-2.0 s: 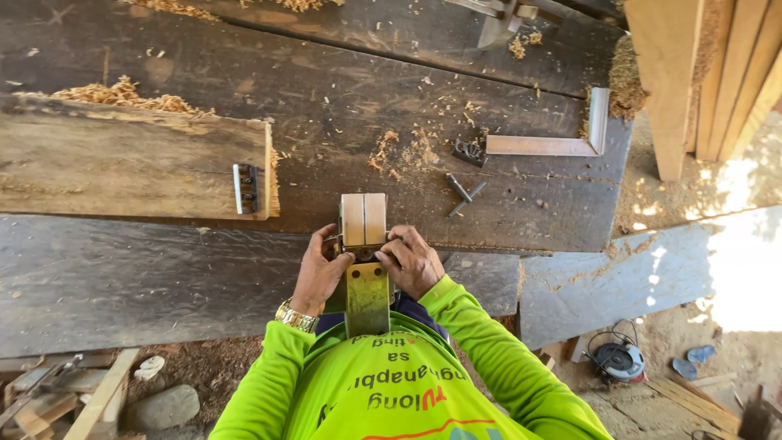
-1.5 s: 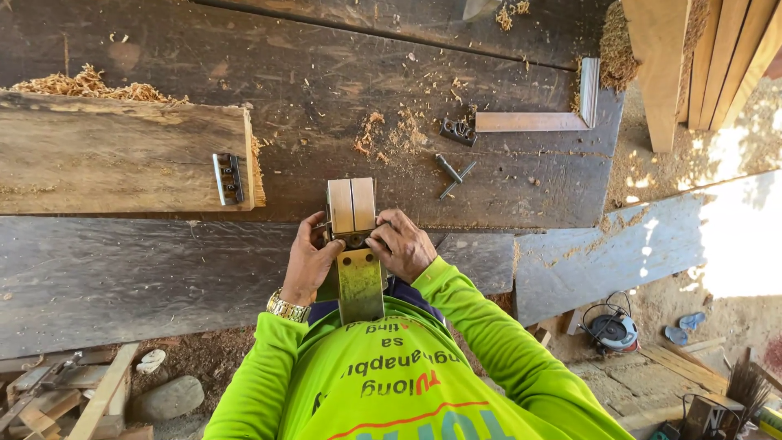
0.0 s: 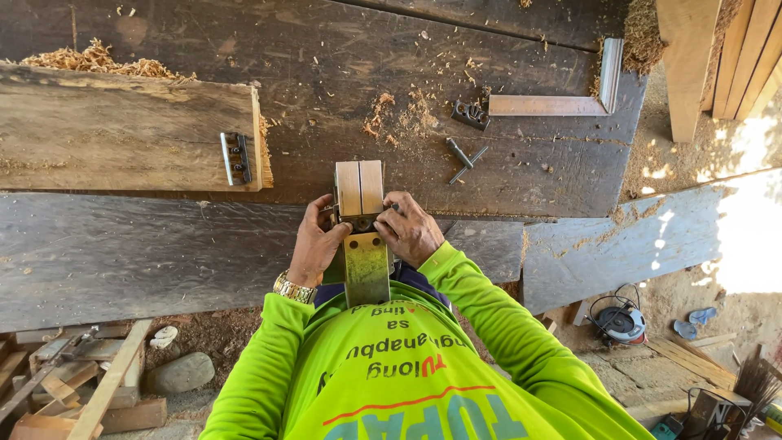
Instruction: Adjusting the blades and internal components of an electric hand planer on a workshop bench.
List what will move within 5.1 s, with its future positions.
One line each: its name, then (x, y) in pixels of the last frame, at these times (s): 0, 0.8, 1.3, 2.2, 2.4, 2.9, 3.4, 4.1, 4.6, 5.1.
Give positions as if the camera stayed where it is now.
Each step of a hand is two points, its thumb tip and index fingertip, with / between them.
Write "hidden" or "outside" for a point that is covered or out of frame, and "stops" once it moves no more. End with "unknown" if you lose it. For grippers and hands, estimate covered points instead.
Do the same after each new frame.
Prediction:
right hand: (379, 228)/(382, 221) (381, 229)/(382, 220) (402, 192)/(404, 194) (481, 90)/(488, 91) (411, 150)/(416, 148) (349, 233)/(349, 224) (348, 233)/(345, 224) (333, 230)/(354, 226) (351, 233)/(346, 222) (346, 233)/(350, 223)

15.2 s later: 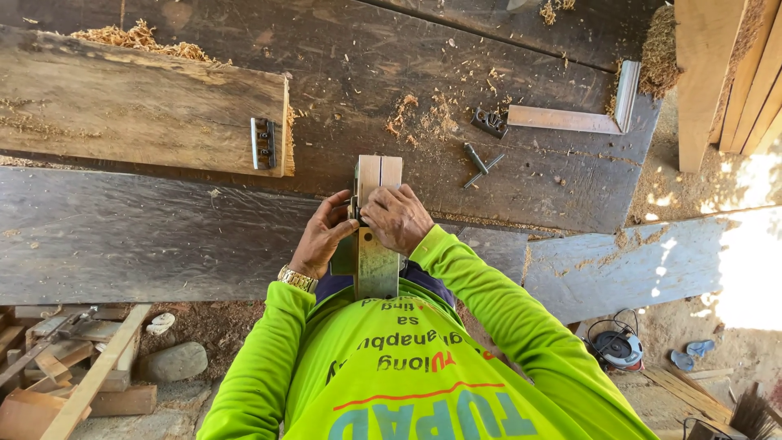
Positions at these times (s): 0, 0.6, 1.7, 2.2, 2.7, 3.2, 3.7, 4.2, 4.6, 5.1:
green electric hand planer: (376, 227) (378, 226) (369, 211) (393, 173) (372, 202) (372, 213) (366, 216) (369, 216) (374, 222) (397, 222)
left hand: (357, 223)/(349, 193) (357, 220)/(350, 191) (351, 204)/(333, 169) (373, 154)/(358, 129) (352, 188)/(336, 171) (350, 198)/(340, 182) (348, 198)/(337, 182) (352, 201)/(341, 183) (359, 205)/(346, 187) (381, 208)/(370, 186)
right hand: (366, 221)/(367, 212) (366, 219)/(371, 213) (387, 238)/(408, 186) (410, 201)/(430, 149) (405, 208)/(404, 190) (419, 206)/(413, 194) (519, 128)/(518, 95) (524, 129)/(525, 117) (516, 127)/(521, 114) (549, 120)/(545, 113)

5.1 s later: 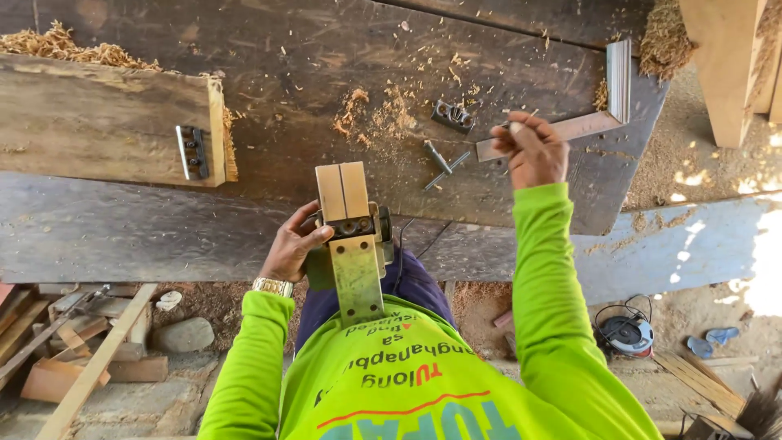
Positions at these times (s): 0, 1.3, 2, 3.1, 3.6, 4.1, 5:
green electric hand planer: (351, 242) (335, 250) stops
left hand: (328, 231)/(324, 201) (321, 235)/(322, 200) (320, 250)/(298, 211) (317, 247)/(301, 210) (321, 238)/(310, 214) (322, 240)/(307, 204) (321, 239)/(299, 195)
right hand: (518, 128)/(514, 119) (343, 245)/(341, 237) (332, 243)/(342, 238) (327, 241)/(348, 242) (335, 244)/(346, 243) (337, 247)/(347, 246) (334, 253)/(339, 244)

